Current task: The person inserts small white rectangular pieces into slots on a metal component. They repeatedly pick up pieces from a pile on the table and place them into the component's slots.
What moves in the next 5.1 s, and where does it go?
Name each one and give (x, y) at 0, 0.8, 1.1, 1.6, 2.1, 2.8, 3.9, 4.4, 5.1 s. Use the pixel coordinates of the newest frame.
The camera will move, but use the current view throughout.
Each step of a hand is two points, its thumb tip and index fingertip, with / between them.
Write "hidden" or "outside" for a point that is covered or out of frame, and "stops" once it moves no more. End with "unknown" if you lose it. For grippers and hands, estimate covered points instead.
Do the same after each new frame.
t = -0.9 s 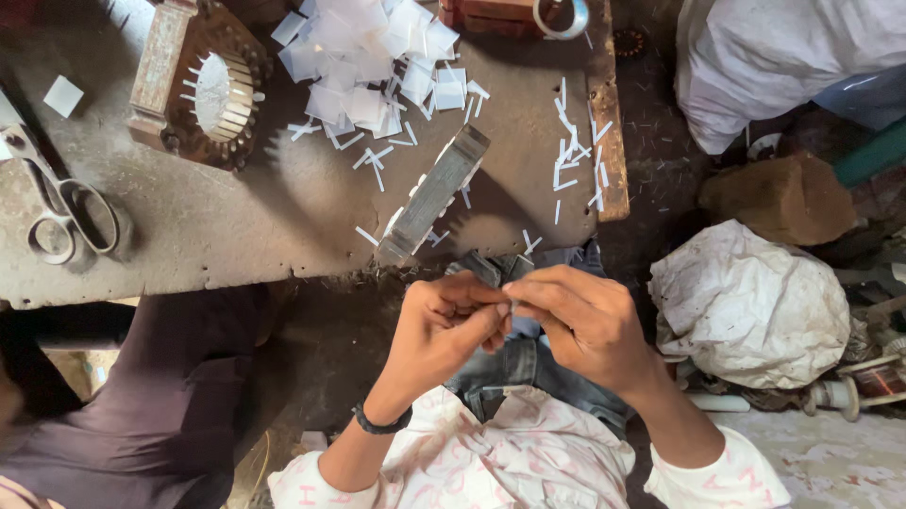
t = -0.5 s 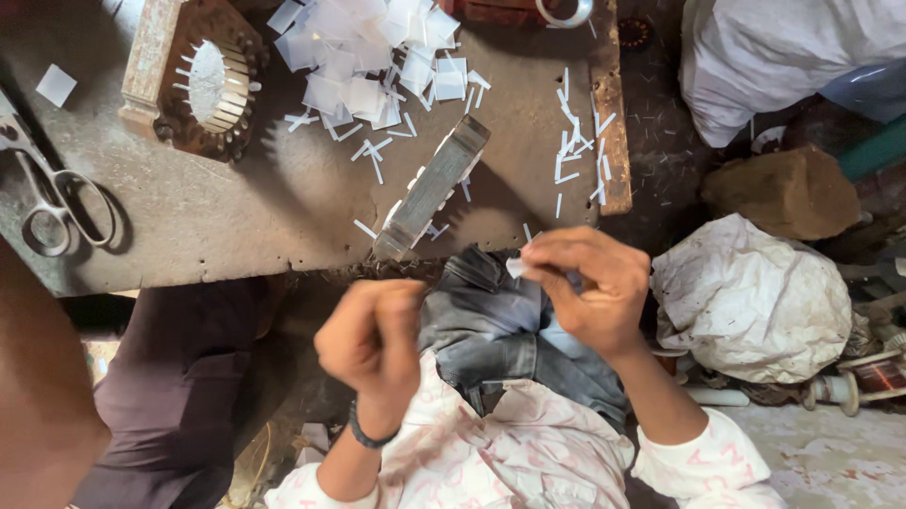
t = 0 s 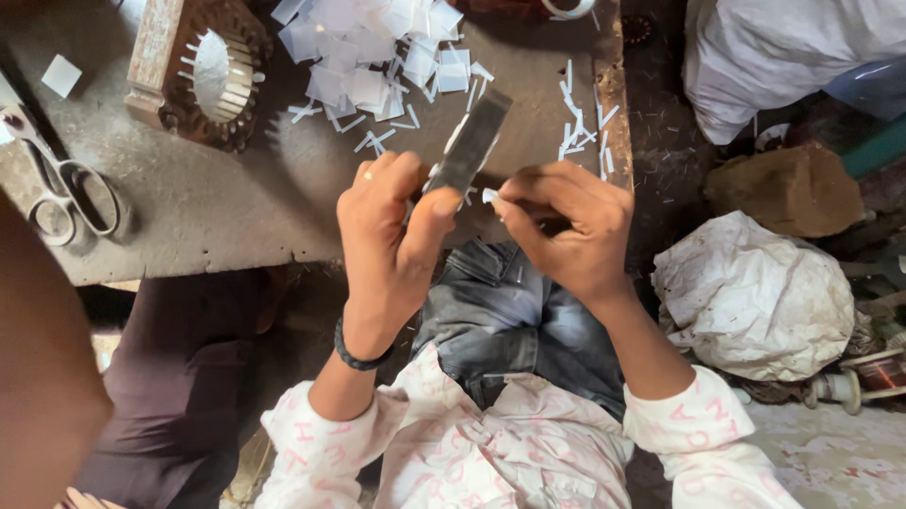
gray slotted metal stator core: (469, 148) (471, 151) (453, 187) (434, 220) (429, 228) (440, 198) (431, 191) (431, 192) (446, 183)
left hand: (458, 191)/(421, 207) (465, 186)/(454, 153) (430, 249)/(446, 173) (392, 289)/(432, 199) (376, 263)/(409, 253) (381, 237)/(412, 229) (362, 236)/(409, 222) (361, 237)/(408, 224) (384, 219)/(415, 213)
right hand: (506, 200)/(512, 191) (484, 200)/(493, 174) (479, 190)/(490, 177) (513, 131)/(527, 126) (450, 143)/(424, 105) (461, 71)/(455, 38) outside outside (418, 29)/(419, 8)

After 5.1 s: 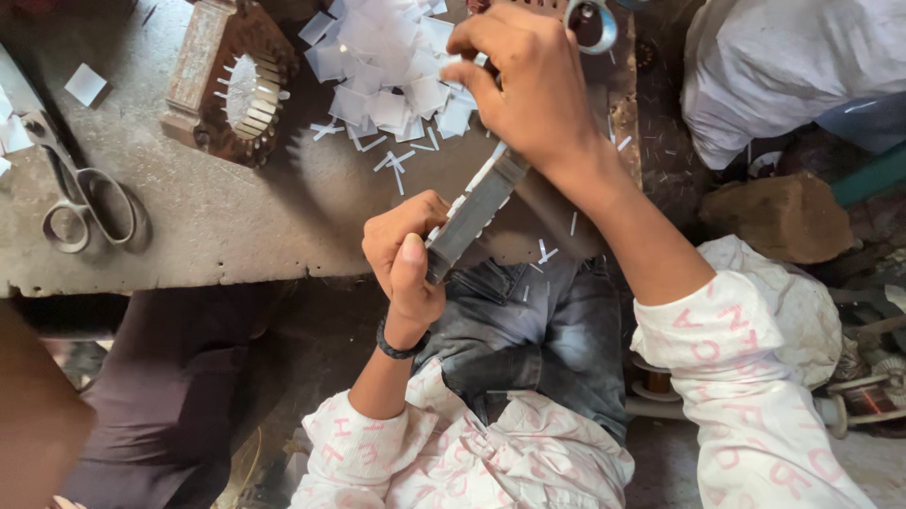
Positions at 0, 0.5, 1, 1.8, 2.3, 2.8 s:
small white insulation piece: hidden hidden hidden (540, 295) (523, 303) (493, 232)
left hand: (417, 240)/(440, 235) (411, 242)/(443, 232) (399, 261)/(420, 227) (527, 308)/(521, 294) (507, 308)/(516, 305) (418, 295)/(413, 236)
right hand: (454, 64)/(458, 45) (425, 44)/(442, 26) unknown

